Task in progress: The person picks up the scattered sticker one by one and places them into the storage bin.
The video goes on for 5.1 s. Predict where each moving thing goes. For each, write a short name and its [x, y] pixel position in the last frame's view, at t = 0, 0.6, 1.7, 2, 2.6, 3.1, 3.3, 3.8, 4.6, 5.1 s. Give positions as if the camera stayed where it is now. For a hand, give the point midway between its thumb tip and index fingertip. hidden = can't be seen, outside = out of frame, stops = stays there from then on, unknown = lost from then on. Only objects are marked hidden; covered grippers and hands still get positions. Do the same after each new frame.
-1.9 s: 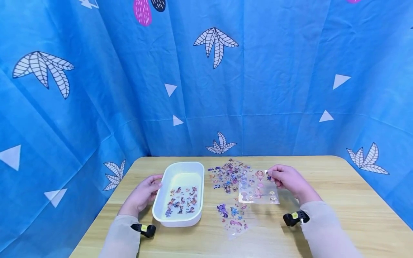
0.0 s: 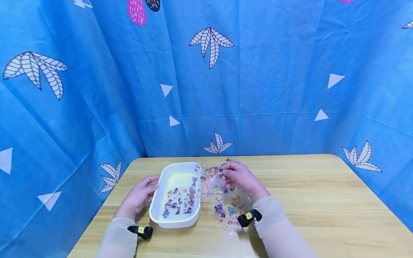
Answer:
clear sticker sheet with pink girl: [208, 184] [195, 186] [184, 196] [181, 203] stops
right hand: [219, 172] [207, 174] [196, 181] [197, 181] [206, 180] [217, 181] [220, 181] [232, 184] [237, 194] [236, 196]

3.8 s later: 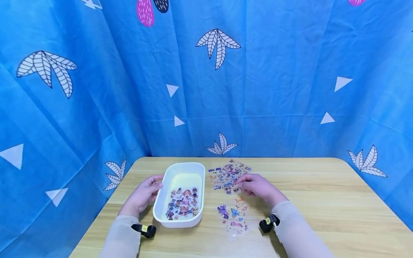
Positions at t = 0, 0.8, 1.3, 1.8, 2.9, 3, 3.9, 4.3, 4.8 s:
clear sticker sheet with ponies: [234, 216] [234, 216] [237, 216] [237, 217] [240, 199] [239, 198] [226, 185] [215, 187] [200, 187]
right hand: [235, 185] [241, 195] [240, 197] [241, 198] [246, 186] [245, 186] [234, 176] [221, 177] [209, 176]

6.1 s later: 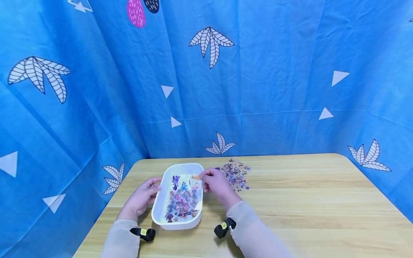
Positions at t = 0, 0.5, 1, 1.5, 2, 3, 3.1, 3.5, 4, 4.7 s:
clear sticker sheet with ponies: [184, 192] [183, 198] [183, 204] stops
right hand: [197, 178] [195, 182] [197, 181] [200, 179] [205, 178] [226, 169] [227, 168] [230, 165] [232, 167] [235, 168]

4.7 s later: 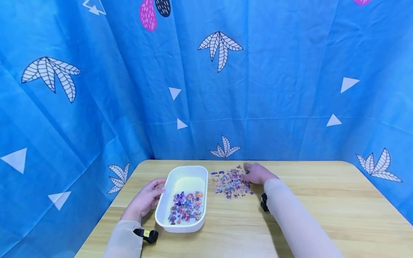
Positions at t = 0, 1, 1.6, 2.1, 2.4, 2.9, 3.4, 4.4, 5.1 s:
clear sheet of tiny stickers: [236, 180] [237, 180] [237, 180] [236, 180] [236, 181] [236, 182] [236, 184] [240, 184] [226, 180]

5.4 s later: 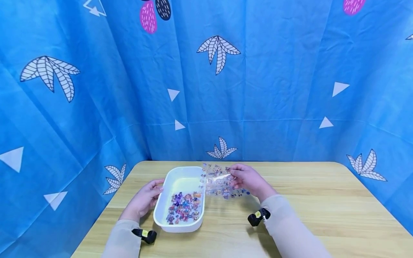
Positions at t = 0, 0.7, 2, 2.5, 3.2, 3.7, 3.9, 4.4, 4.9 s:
clear sheet of tiny stickers: [217, 179] [197, 182] [188, 194] [185, 206] stops
right hand: [227, 173] [211, 176] [199, 184] [200, 184] [210, 179] [218, 177] [220, 177] [229, 174] [237, 173]

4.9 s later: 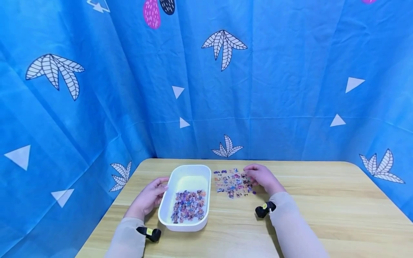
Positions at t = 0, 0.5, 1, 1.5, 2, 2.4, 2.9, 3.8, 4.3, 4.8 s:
clear sheet of colorful cartoon stickers: [241, 184] [241, 184] [241, 184] [242, 184] [243, 183] [244, 180] [252, 185] [264, 181] [265, 176] [264, 175]
clear sheet with border stickers: [226, 181] [226, 181] [226, 181] [226, 181] [227, 181] [230, 176] [231, 180] [232, 180] [235, 176] [233, 174]
right hand: [243, 172] [244, 171] [245, 173] [245, 175] [247, 175] [251, 172] [257, 173] [269, 167] [271, 162] [269, 162]

